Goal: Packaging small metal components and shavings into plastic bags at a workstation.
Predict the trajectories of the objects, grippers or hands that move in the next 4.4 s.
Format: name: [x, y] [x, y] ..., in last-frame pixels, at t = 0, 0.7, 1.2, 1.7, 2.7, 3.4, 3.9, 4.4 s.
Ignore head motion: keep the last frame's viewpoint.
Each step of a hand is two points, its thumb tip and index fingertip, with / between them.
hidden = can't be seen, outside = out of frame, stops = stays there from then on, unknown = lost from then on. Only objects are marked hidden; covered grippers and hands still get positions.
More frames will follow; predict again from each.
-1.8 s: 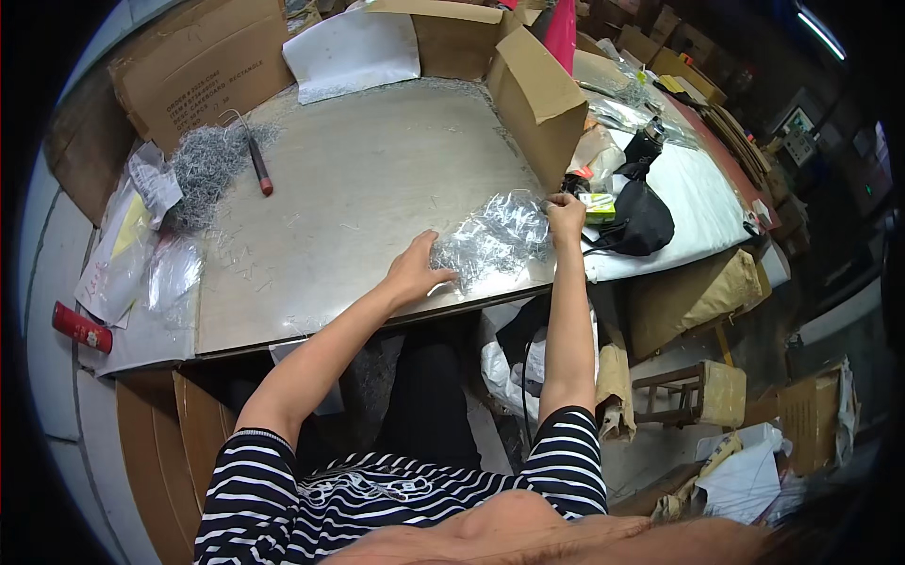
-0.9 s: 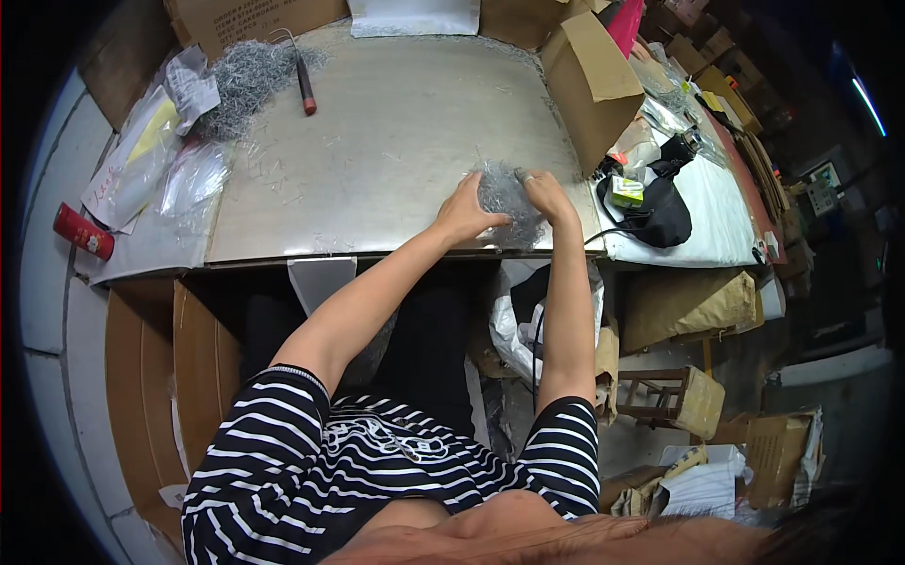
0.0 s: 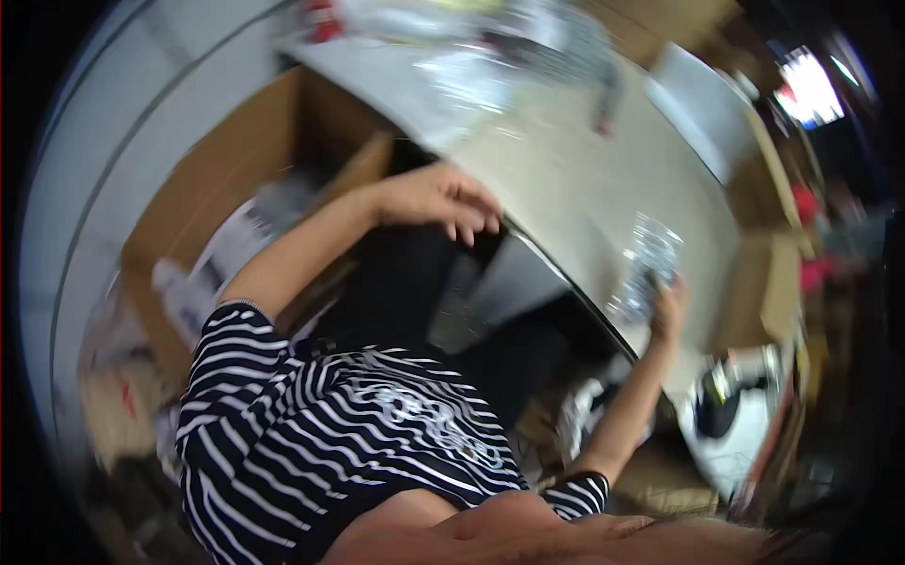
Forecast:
bunch of clear bags filled with metal pins: [648, 268] [264, 200] [274, 219] [276, 211] [276, 211] hidden hidden hidden
hand rake with black and red handle: [608, 99] [608, 99] [608, 99] [608, 99] [608, 99] [668, 147] [729, 302] [674, 287]
crumpled piece of newspaper: [534, 25] [534, 25] [534, 25] [534, 25] [534, 25] [599, 70] [608, 110] [596, 132]
tangled clump of metal pins: [577, 49] [577, 49] [577, 49] [577, 49] [577, 49] [630, 108] [671, 172] [651, 185]
left hand: [478, 220]/[500, 212] [238, 237]/[242, 234] [255, 244]/[251, 226] [257, 237]/[253, 218] [359, 83]/[363, 83] [597, 67]/[597, 48] [610, 120]/[610, 95] [588, 144]/[594, 113]
right hand: [652, 272]/[658, 262] [258, 203]/[259, 195] [274, 198]/[276, 185] [338, 174]/[329, 159] [578, 170]/[585, 160] [648, 158]/[648, 158] [702, 309]/[703, 310] [648, 298]/[649, 300]

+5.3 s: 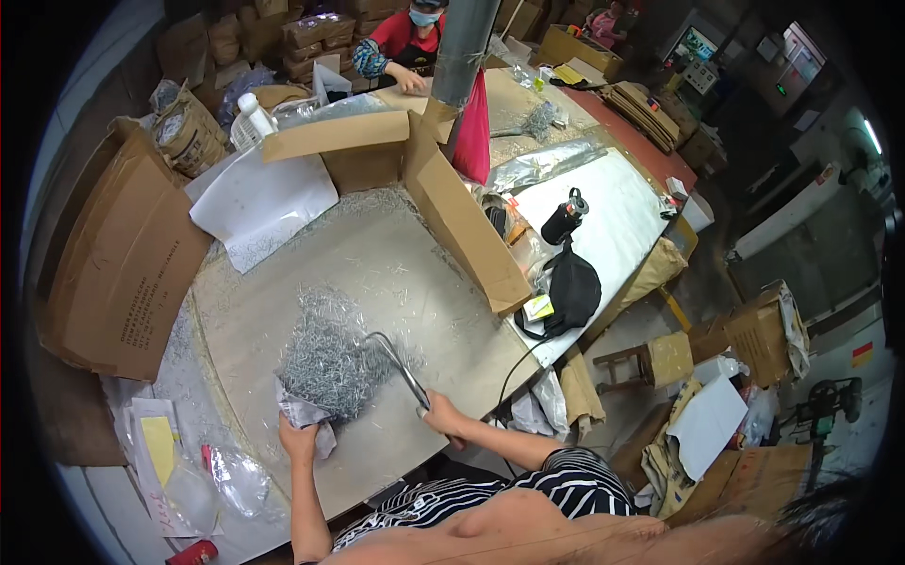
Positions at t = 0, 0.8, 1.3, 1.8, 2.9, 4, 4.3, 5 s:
hand rake with black and red handle: [413, 384] [366, 368] [372, 372] [383, 325] [446, 388] [302, 333] [312, 379] [269, 396]
crumpled piece of newspaper: [304, 417] [229, 220] [222, 230] [220, 235] [362, 170] [127, 332] [126, 310] [106, 334]
tangled clump of metal pins: [332, 360] [310, 262] [306, 295] [305, 260] [393, 322] [192, 361] [200, 351] [177, 377]
left hand: [315, 420]/[290, 401] [199, 255]/[178, 204] [207, 293]/[190, 241] [184, 244]/[162, 210] [320, 232]/[315, 227] [112, 327]/[95, 312] [123, 321]/[98, 302] [117, 344]/[101, 338]
right hand: [419, 407]/[427, 403] [355, 376]/[364, 388] [359, 373]/[364, 382] [366, 310]/[373, 320] [449, 370]/[441, 387] [295, 319]/[299, 336] [310, 370]/[317, 382] [273, 391]/[277, 404]

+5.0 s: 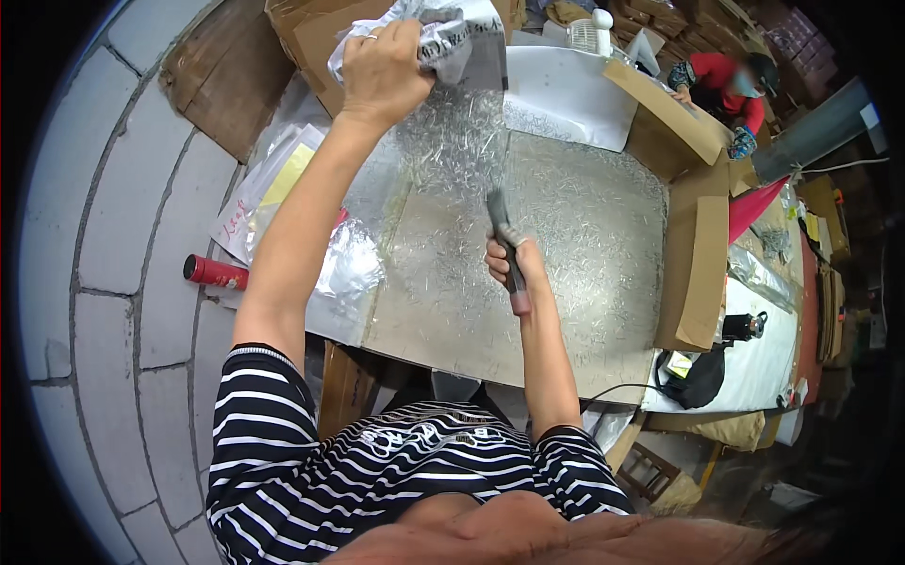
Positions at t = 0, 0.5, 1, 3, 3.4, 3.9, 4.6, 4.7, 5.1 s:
hand rake with black and red handle: [501, 229] [484, 171] [458, 151] [430, 179] stops
crumpled piece of newspaper: [452, 42] [331, 50] [329, 98] [328, 264] stops
tangled clump of metal pins: [452, 138] [427, 78] [398, 109] [375, 218] stops
small clear plastic bag: hidden hidden hidden hidden hidden hidden [377, 307] [382, 314] [390, 326]
left hand: [422, 61]/[416, 41] [331, 73]/[313, 54] [331, 126]/[310, 116] [358, 397]/[362, 390] [392, 352]/[371, 335] [373, 302]/[365, 284] [400, 333]/[396, 322] [401, 338]/[399, 325] [406, 354]/[406, 343]
right hand: [500, 229]/[489, 239] [470, 176]/[468, 178] [443, 160]/[445, 157] [567, 364]/[585, 351] [490, 333]/[505, 310] [484, 329]/[498, 311] [489, 328]/[500, 311] [490, 327]/[501, 309] [431, 326]/[442, 310]

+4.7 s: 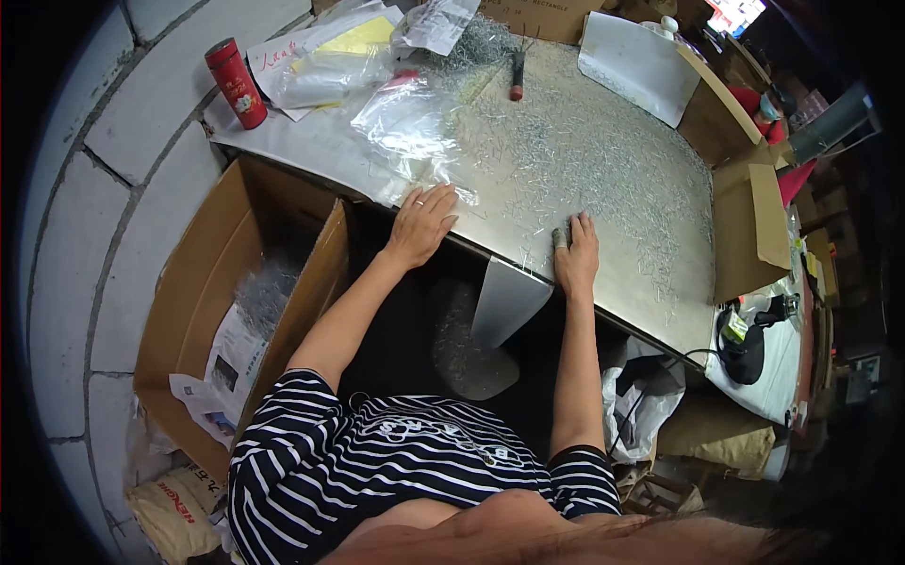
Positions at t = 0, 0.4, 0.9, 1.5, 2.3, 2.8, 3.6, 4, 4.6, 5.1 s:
small clear plastic bag: [436, 175] [444, 192] [463, 203] [469, 236] [480, 329] [481, 350] [482, 329] [484, 330] [484, 360] [474, 368]
left hand: [450, 217]/[452, 197] [450, 241]/[457, 222] [450, 240]/[457, 226] [451, 222]/[447, 222] [445, 306]/[439, 317] [477, 326]/[480, 321] [480, 320]/[478, 308] [480, 314]/[490, 320] [476, 355]/[494, 341] [475, 354]/[483, 355]
right hand: [561, 233]/[575, 217] [509, 191]/[522, 180] [479, 166]/[481, 171] [475, 283]/[495, 246] [517, 294]/[510, 306] [492, 337]/[493, 344] [582, 250]/[589, 238] [526, 226]/[533, 199] [538, 344]/[535, 326] [502, 342]/[500, 327]

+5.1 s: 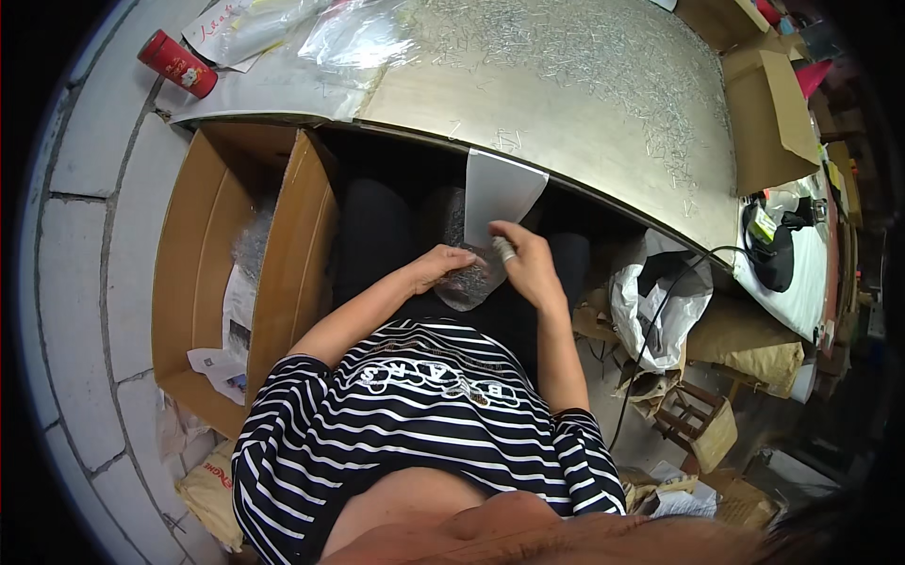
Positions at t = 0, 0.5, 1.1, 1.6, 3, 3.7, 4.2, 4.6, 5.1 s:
small clear plastic bag: [470, 275] [507, 233] [688, 180] [738, 201] [733, 212] stops
small clear plastic bag: hidden hidden [452, 249] [440, 206] [473, 233] [474, 273] [478, 240] [481, 250] [477, 261]
left hand: [477, 260]/[486, 261] [487, 248]/[493, 244] [454, 243]/[452, 254] [446, 195]/[456, 209] [460, 204]/[464, 207] [464, 259]/[457, 256] [472, 223]/[474, 208] [471, 209]/[497, 225] [473, 245]/[494, 242]
right hand: [502, 244]/[497, 227] [526, 220]/[524, 219] [686, 188]/[677, 185] [736, 219]/[738, 213] [491, 204]/[485, 207] [493, 272]/[495, 269] [547, 113]/[564, 92] [497, 132]/[502, 109] [532, 235]/[524, 215]

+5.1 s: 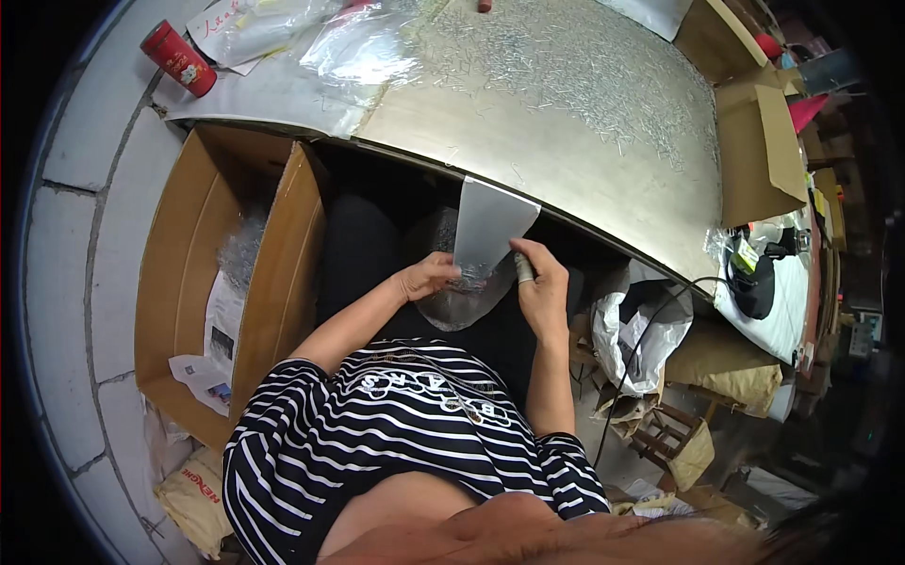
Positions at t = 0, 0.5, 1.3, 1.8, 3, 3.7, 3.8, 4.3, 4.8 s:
small clear plastic bag: [467, 284] [461, 296] [586, 223] [727, 218] [718, 237] stops
small clear plastic bag: hidden hidden [478, 262] [426, 215] [473, 240] [461, 284] [462, 284] [467, 272] [458, 279]
left hand: [463, 266]/[483, 264] [468, 261]/[481, 276] [472, 245]/[471, 249] [421, 197]/[417, 201] [463, 220]/[464, 217] [452, 264]/[446, 255] [449, 269]/[444, 260] [465, 254]/[464, 236] [439, 235]/[460, 254]
right hand: [522, 260]/[516, 241] [488, 268]/[487, 255] [597, 222]/[593, 223] [721, 231]/[724, 227] [510, 206]/[514, 184] [526, 250]/[526, 249] [577, 210]/[576, 207] [543, 166]/[550, 143] [539, 264]/[536, 251]

